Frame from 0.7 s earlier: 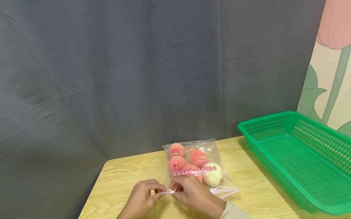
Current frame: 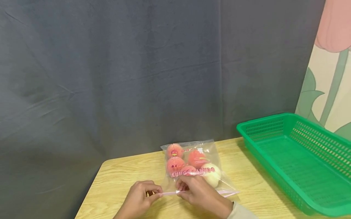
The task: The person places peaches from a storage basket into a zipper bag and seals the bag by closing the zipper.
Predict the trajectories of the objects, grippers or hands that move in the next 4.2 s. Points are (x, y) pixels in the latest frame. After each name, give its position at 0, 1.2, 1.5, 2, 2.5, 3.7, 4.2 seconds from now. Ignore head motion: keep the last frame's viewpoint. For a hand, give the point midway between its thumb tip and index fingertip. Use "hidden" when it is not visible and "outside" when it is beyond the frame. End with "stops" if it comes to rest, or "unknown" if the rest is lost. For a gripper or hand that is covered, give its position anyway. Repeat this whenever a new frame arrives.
right hand: (181, 193) (185, 191) (186, 191) (188, 189) (192, 188) (199, 189) (203, 189)

